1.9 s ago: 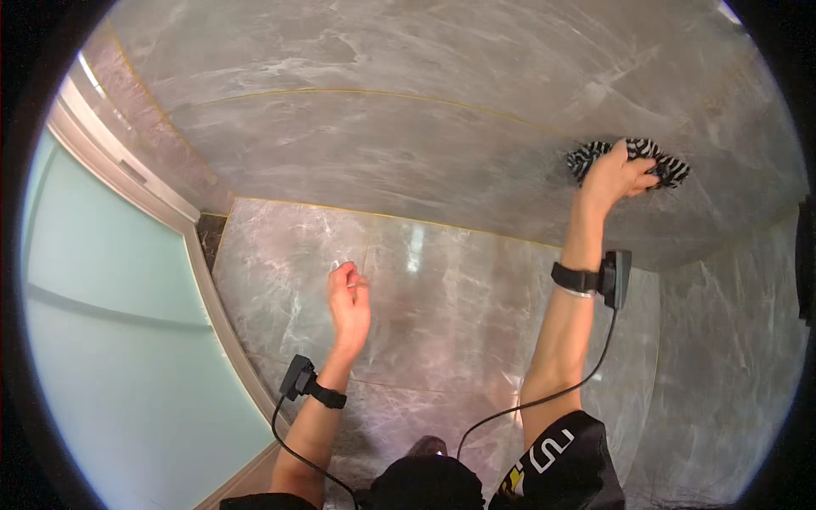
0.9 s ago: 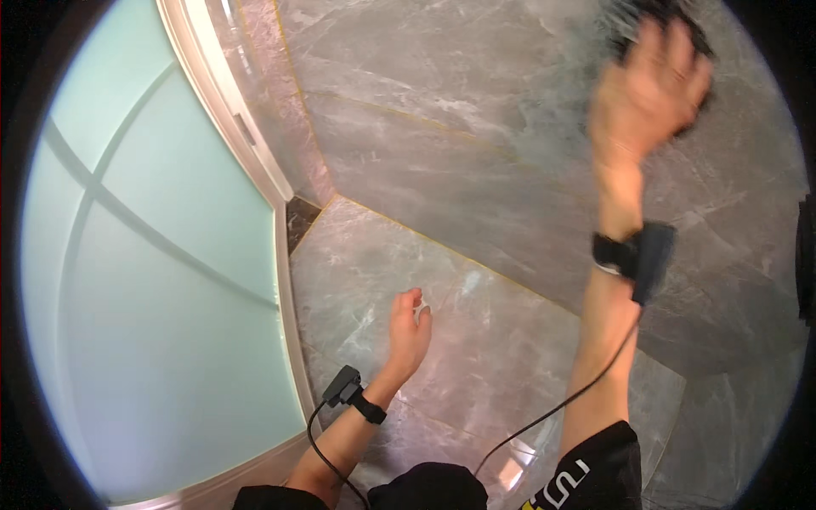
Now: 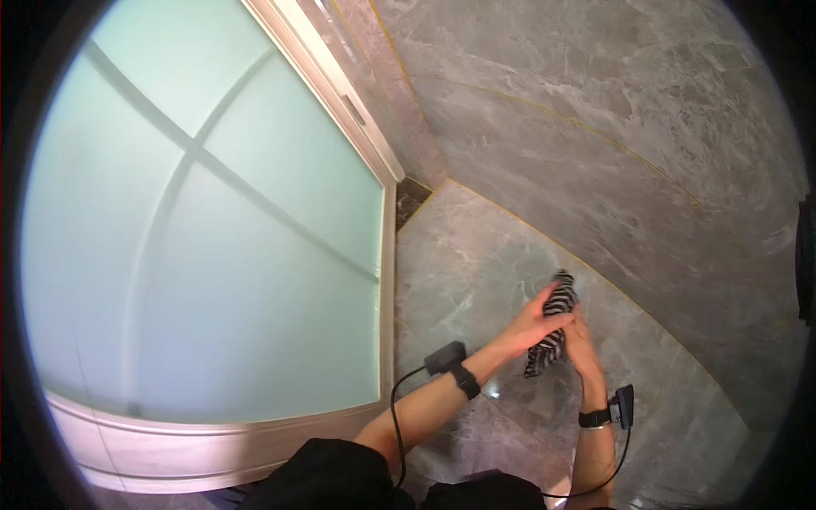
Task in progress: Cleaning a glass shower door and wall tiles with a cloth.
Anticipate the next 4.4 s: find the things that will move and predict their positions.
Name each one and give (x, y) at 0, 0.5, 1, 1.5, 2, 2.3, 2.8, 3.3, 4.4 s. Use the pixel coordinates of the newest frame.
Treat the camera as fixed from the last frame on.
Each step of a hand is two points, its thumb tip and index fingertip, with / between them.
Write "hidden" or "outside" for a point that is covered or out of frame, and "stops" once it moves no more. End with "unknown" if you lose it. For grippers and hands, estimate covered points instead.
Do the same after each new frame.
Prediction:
black and white striped cloth: (552, 324) outside (402, 107) (440, 191) (509, 238) (553, 285) (427, 223) (425, 300) (482, 424)
left hand: (570, 314)/(563, 281) outside (410, 119)/(408, 94) (441, 206)/(445, 182) (521, 256)/(523, 236) (548, 301)/(556, 288) (437, 224)/(421, 211) (444, 315)/(420, 302) (373, 455)/(367, 448)
right hand: (566, 317)/(571, 302) (547, 359)/(566, 331) (548, 360)/(566, 330) (549, 361)/(567, 331) (551, 359)/(569, 331) (553, 358)/(569, 331) (552, 357)/(567, 331) (550, 350)/(567, 328) (458, 438)/(463, 406)

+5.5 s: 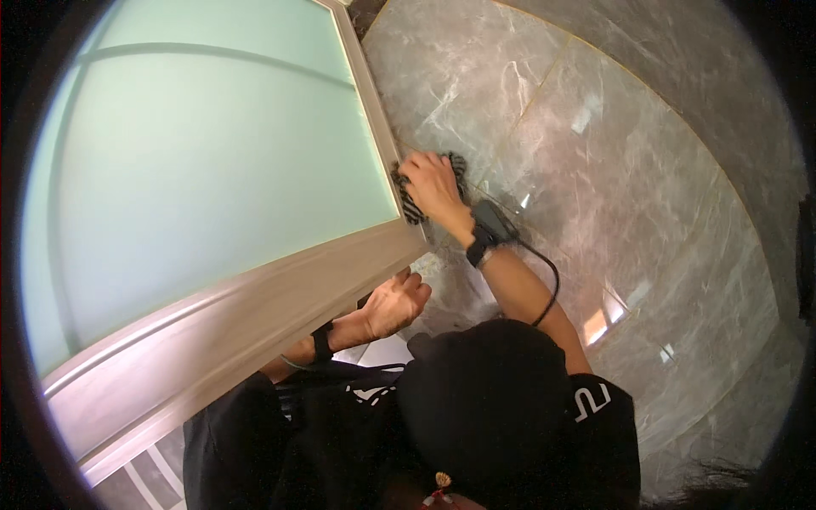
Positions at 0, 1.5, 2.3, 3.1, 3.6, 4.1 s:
black and white striped cloth: (430, 185) (449, 248) (453, 268) (522, 244) (636, 148) (600, 139)
frosted glass door with white frame: (179, 166) (179, 166) (198, 135) (259, 37) outside hidden
left hand: (414, 301)/(410, 299) (407, 305)/(403, 302) (429, 288)/(432, 283) (509, 253)/(513, 249) (537, 198)/(537, 195) (659, 58)/(697, 50)
right hand: (409, 189)/(402, 179) (438, 250)/(435, 245) (446, 245)/(445, 234) (539, 205)/(543, 201) (670, 92)/(667, 80) (631, 110)/(630, 103)

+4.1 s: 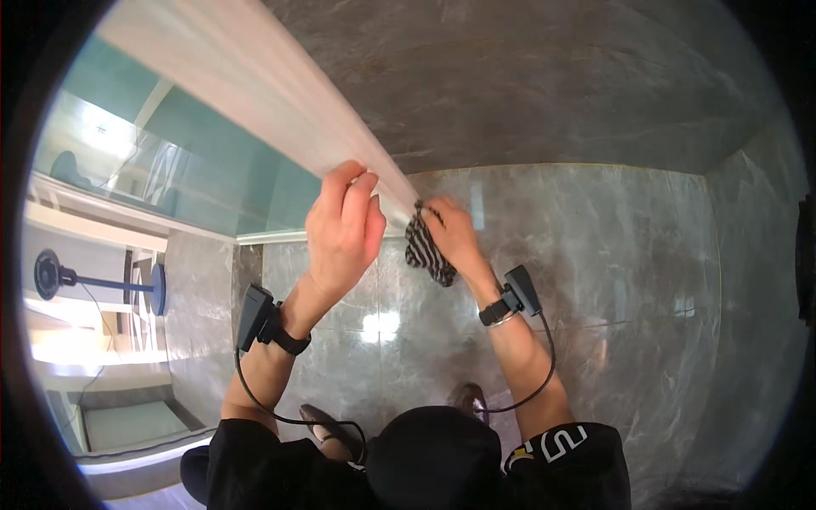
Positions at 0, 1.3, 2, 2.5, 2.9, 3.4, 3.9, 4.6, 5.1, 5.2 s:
black and white striped cloth: (428, 246) (397, 278) hidden hidden (389, 24) (397, 171) (312, 220) (284, 213) hidden outside
frosted glass door with white frame: (204, 134) (120, 125) (145, 86) stops
left hand: (375, 204)/(377, 185) (362, 284)/(357, 279) (232, 257)/(221, 261) (205, 257)/(196, 260) (207, 256)/(192, 261) (258, 225)/(238, 192) (276, 213)/(247, 140) (286, 182)/(260, 131) unknown
right hand: (433, 212)/(433, 207) (378, 224)/(385, 223) unknown

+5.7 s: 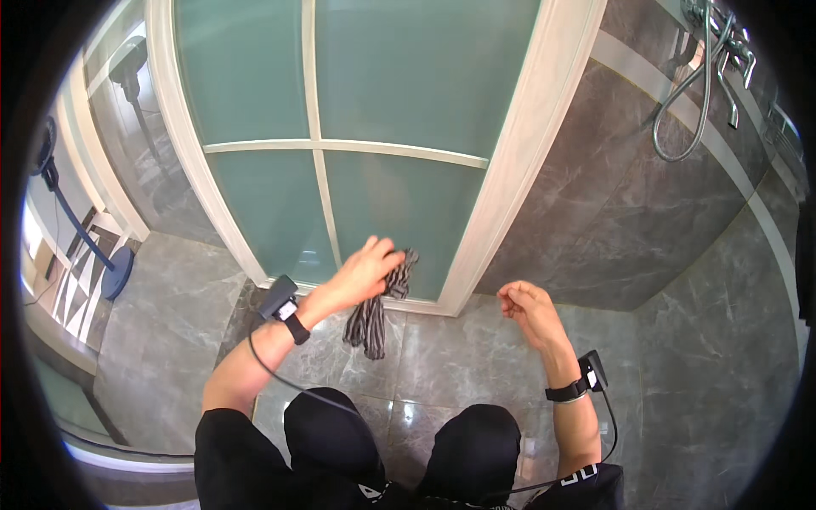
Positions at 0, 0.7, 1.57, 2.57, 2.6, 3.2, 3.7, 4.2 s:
black and white striped cloth: (381, 298) (383, 284) (393, 281) (462, 183) (467, 166) (458, 189) (483, 158) (494, 128)
left hand: (382, 276)/(403, 256) (379, 276)/(399, 245) (386, 277)/(402, 242) (402, 256)/(403, 239) (400, 257)/(402, 241) (396, 268)/(398, 255) (395, 274)/(398, 261) (385, 275)/(387, 263)
right hand: (511, 288)/(503, 291) (466, 218)/(451, 175) (464, 214)/(450, 174) (463, 164)/(470, 125) (472, 147)/(484, 108) (468, 163)/(476, 121) (494, 121)/(514, 93) (506, 104)/(506, 88)

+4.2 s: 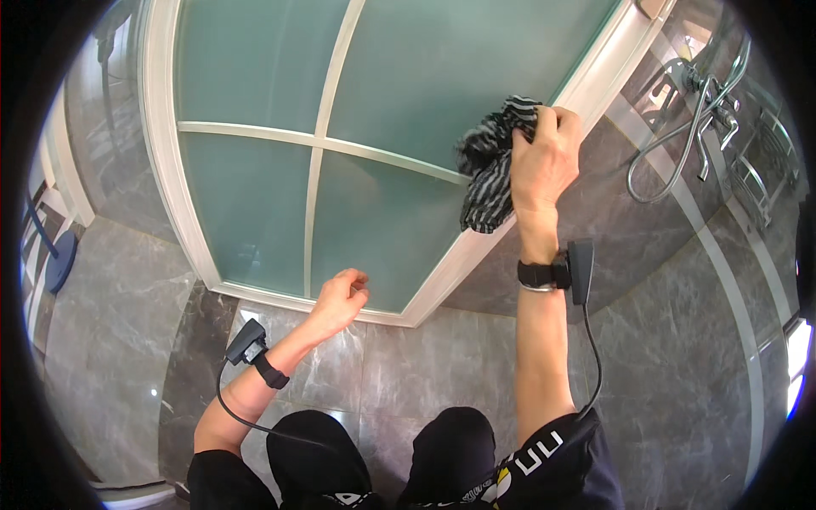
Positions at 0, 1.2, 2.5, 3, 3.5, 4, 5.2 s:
black and white striped cloth: (497, 161) (355, 278) (349, 187) (575, 45) (570, 32) (388, 145) (254, 263)
left hand: (362, 290)/(362, 278) (354, 269)/(350, 256) (320, 285)/(320, 274) (321, 281)/(321, 270) (337, 246)/(337, 237) (372, 183)/(355, 168) (158, 158)/(162, 156)
right hand: (512, 141)/(517, 127) (352, 316)/(374, 242) (369, 197)/(358, 180) (557, 74)/(586, 40) (563, 43)/(591, 21) (410, 156)/(390, 142) (268, 266)/(258, 262)

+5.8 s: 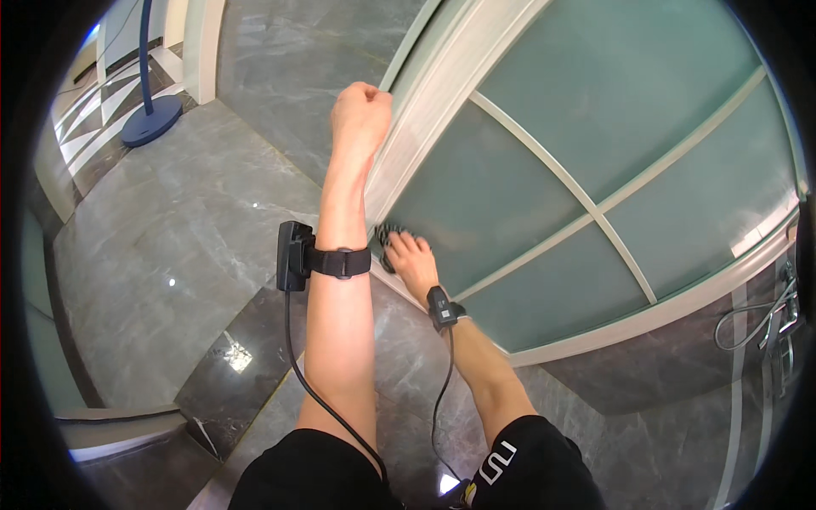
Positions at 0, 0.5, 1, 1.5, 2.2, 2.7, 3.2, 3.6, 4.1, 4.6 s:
black and white striped cloth: (389, 245) (400, 193) (405, 186) (467, 146) (408, 209) (433, 182) (387, 255) (396, 220) (388, 247) (415, 222)
left hand: (380, 94)/(378, 94) (358, 100)/(356, 99) (361, 103)/(361, 105) (374, 153)/(364, 147) (402, 235)/(402, 221) (410, 215)/(409, 203) (389, 243)/(383, 231) (402, 227)/(400, 208) (391, 228)/(381, 218) (421, 208)/(413, 201)
right hand: (395, 256)/(389, 247) (409, 210)/(404, 195) (410, 208)/(406, 191) (455, 173)/(454, 151) (409, 235)/(406, 221) (425, 209)/(426, 191) (384, 266)/(411, 240) (431, 293)/(438, 275) (434, 337)/(430, 330) (431, 348)/(428, 343)

